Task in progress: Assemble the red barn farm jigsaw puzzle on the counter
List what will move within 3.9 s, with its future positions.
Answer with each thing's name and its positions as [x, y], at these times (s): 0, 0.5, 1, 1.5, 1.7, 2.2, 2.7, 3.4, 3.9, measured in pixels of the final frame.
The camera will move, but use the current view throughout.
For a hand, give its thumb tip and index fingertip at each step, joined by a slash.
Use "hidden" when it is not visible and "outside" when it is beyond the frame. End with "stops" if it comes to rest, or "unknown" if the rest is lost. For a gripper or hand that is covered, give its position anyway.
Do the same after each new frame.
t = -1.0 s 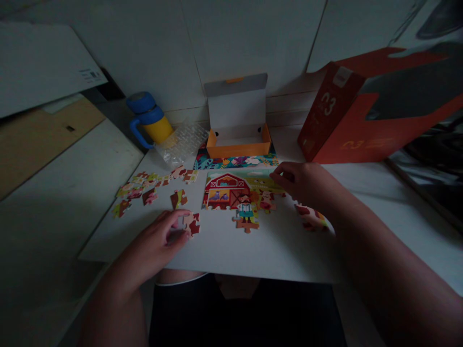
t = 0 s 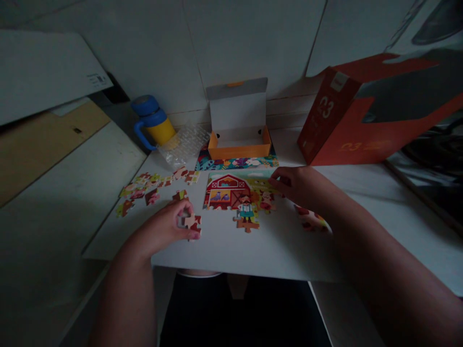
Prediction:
brown and cream cow puzzle piece: [192, 224] [226, 215] [263, 216] [292, 194] [292, 197] [291, 201] [282, 204] stops
left hand: [199, 233]/[190, 218] [228, 218]/[215, 220] [257, 226]/[249, 215] [260, 238]/[261, 240] [261, 238]/[260, 241] stops
right hand: [272, 181]/[273, 185] [258, 202]/[255, 201] [267, 205]/[267, 207] [289, 191]/[291, 194] [289, 193]/[290, 195] [287, 198]/[291, 198] [282, 211]/[279, 200] stops

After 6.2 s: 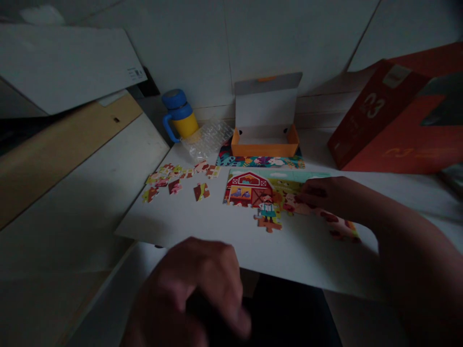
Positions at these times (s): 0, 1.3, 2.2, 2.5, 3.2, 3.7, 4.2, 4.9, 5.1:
brown puzzle piece with green stripe: [201, 192] [212, 207] [241, 236] [263, 244] [270, 247] [270, 241] stops

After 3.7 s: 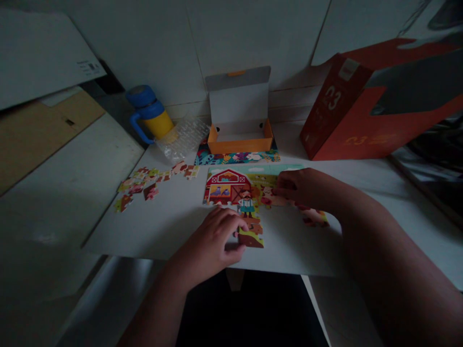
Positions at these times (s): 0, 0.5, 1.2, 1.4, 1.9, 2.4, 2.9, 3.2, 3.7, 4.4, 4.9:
brown and pink corner puzzle piece: [150, 192] [150, 192] [150, 192] [150, 192] [150, 195] [169, 203] [169, 205] [169, 204] [193, 224] [198, 231] [198, 231]
pink pig edge puzzle piece: hidden hidden hidden hidden hidden hidden hidden hidden [128, 190] [128, 192] [141, 199]
left hand: [240, 245]/[246, 235] [239, 245]/[254, 234] [221, 237]/[226, 225] [175, 211]/[176, 201] [155, 201]/[157, 194] [170, 219]/[172, 211] [159, 213]/[157, 201] [168, 211]/[166, 201] [187, 233]/[187, 223] [149, 201]/[146, 194] [147, 203]/[146, 200]

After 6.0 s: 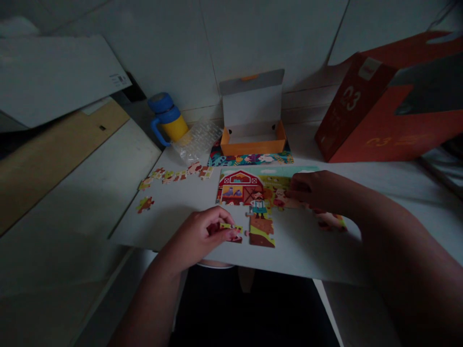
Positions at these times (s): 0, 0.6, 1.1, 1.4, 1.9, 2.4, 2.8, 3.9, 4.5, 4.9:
brown and pink corner puzzle piece: hidden hidden hidden [210, 227] [216, 228] [220, 229] [222, 233] [221, 232] [226, 232] [226, 232]
pink pig edge puzzle piece: [231, 232] [240, 233] stops
left hand: [236, 232]/[230, 228] [246, 245]/[247, 228] [246, 247]/[249, 237] [214, 236]/[217, 217] [217, 236]/[220, 226] [223, 239]/[226, 226] [225, 242]/[235, 232] [223, 243]/[238, 236] [197, 228]/[205, 215] [150, 212]/[147, 202]

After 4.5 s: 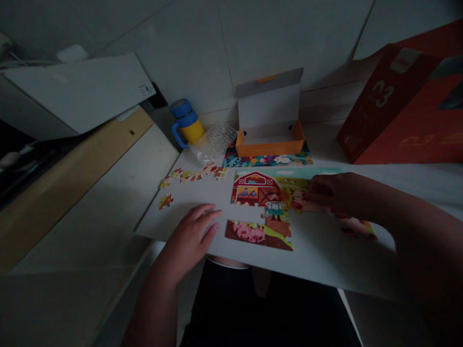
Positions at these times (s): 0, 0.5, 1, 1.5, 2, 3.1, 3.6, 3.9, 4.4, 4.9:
yellow-green and reddish puzzle piece: [165, 201] [164, 203] [167, 208] [239, 208] [253, 207] [251, 212] [255, 216] [257, 218] hidden hidden
left hand: [214, 225]/[221, 213] [170, 208]/[167, 199] [178, 208]/[170, 210] [245, 212]/[243, 207] [257, 211]/[253, 206] [257, 213]/[254, 210] [258, 216]/[263, 215] [262, 217]/[263, 217] stops

